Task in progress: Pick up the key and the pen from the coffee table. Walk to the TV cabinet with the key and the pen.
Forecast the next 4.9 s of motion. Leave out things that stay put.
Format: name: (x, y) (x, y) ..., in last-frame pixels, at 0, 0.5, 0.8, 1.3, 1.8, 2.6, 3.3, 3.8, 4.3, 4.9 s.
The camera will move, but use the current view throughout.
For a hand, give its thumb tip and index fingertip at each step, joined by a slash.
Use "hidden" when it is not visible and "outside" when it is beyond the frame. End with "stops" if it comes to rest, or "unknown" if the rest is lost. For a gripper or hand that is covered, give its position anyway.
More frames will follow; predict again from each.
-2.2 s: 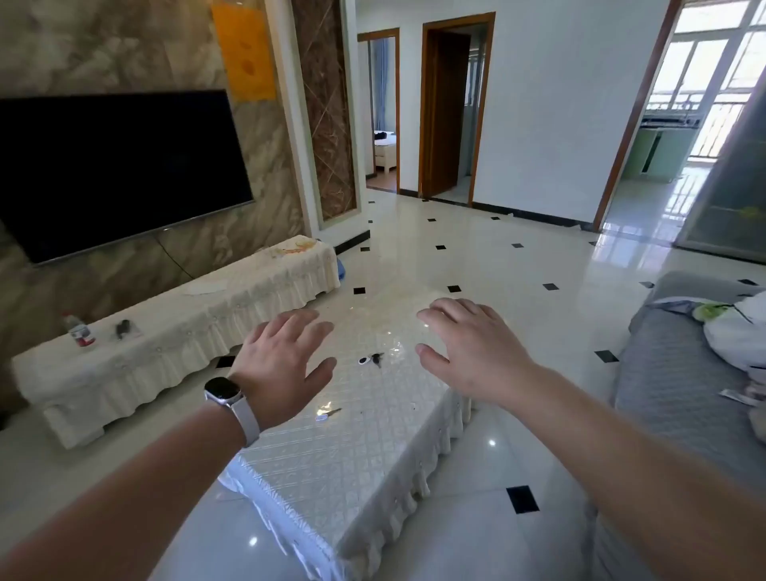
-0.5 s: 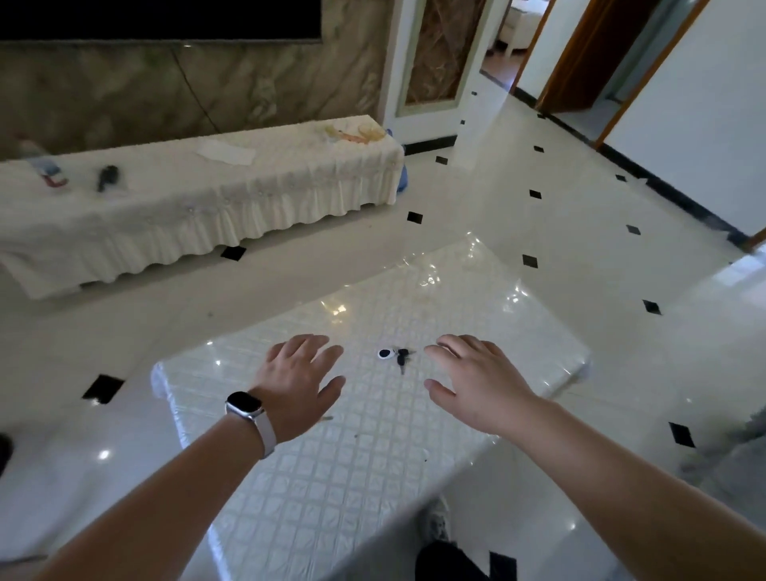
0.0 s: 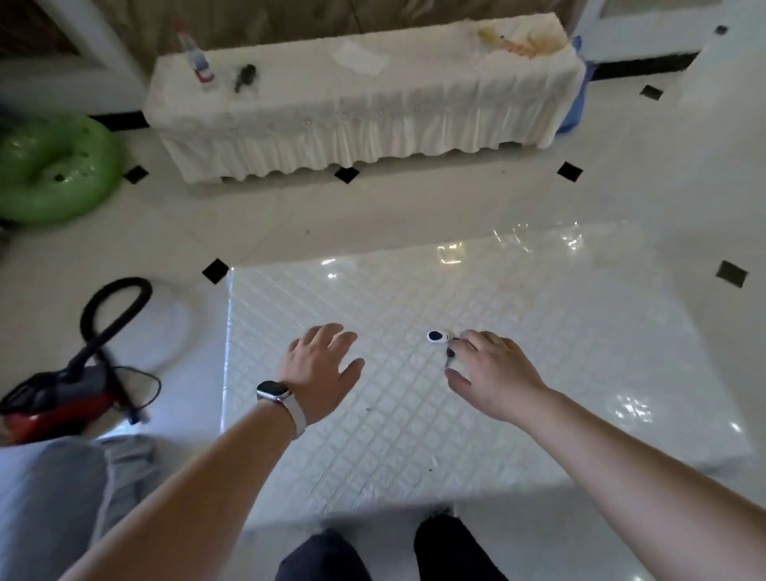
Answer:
key bunch with white and black fob: (444, 341) (444, 341) (444, 341) (445, 346) (437, 359) (428, 363) (598, 418) outside hidden hidden
slim silver metal key: (341, 376) (341, 376) (341, 376) (341, 378) (336, 378) (368, 374) (502, 317) outside hidden hidden
left hand: (360, 360)/(351, 336) (350, 375)/(342, 357) (343, 383)/(336, 363) (336, 380)/(332, 372) (334, 381)/(329, 379) (367, 379)/(367, 384) (492, 332)/(491, 340) outside unknown
right hand: (448, 369)/(451, 349) (447, 361)/(452, 353) (445, 371)/(450, 350) (443, 360)/(457, 342) (441, 364)/(444, 367) (430, 363)/(432, 367) (613, 412)/(612, 420) outside unknown

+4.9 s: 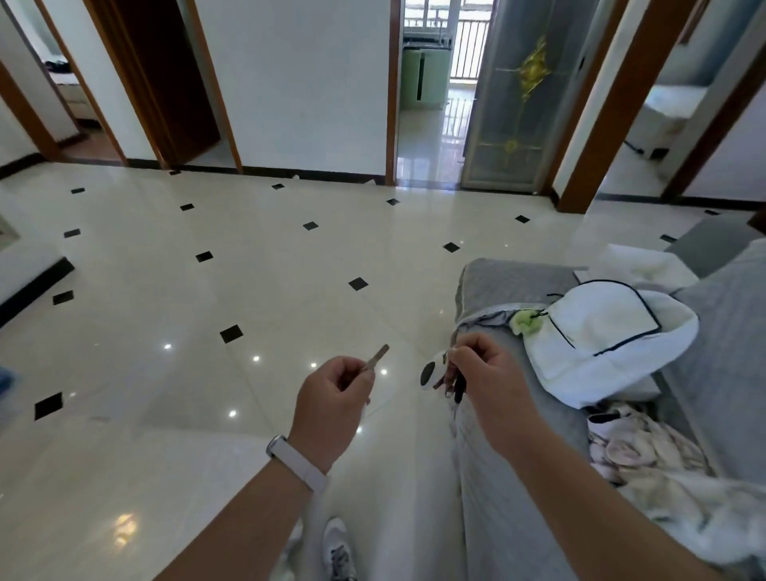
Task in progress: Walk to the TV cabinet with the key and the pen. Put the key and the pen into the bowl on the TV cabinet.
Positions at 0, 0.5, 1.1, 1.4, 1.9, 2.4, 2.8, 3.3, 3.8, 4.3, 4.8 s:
key bunch with white and black fob: (445, 376) (371, 228) (366, 169) (356, 145) (291, 140) (190, 124) (129, 124) (52, 114) outside outside outside
slim silver metal key: (373, 361) (321, 220) (319, 172) (313, 148) (251, 149) (143, 134) (83, 141) (6, 123) outside outside outside
left hand: (368, 371)/(371, 379) (317, 230)/(319, 231) (316, 179)/(319, 179) (310, 154)/(314, 154) (250, 153)/(253, 156) (143, 138)/(148, 140) (84, 146)/(89, 146) (9, 127)/(15, 128) outside outside outside
right hand: (451, 360)/(450, 362) (377, 219)/(374, 216) (370, 164)/(370, 159) (358, 140)/(358, 137) (292, 136)/(291, 135) (189, 119)/(188, 118) (126, 119)/(126, 119) (47, 110)/(48, 110) outside outside outside

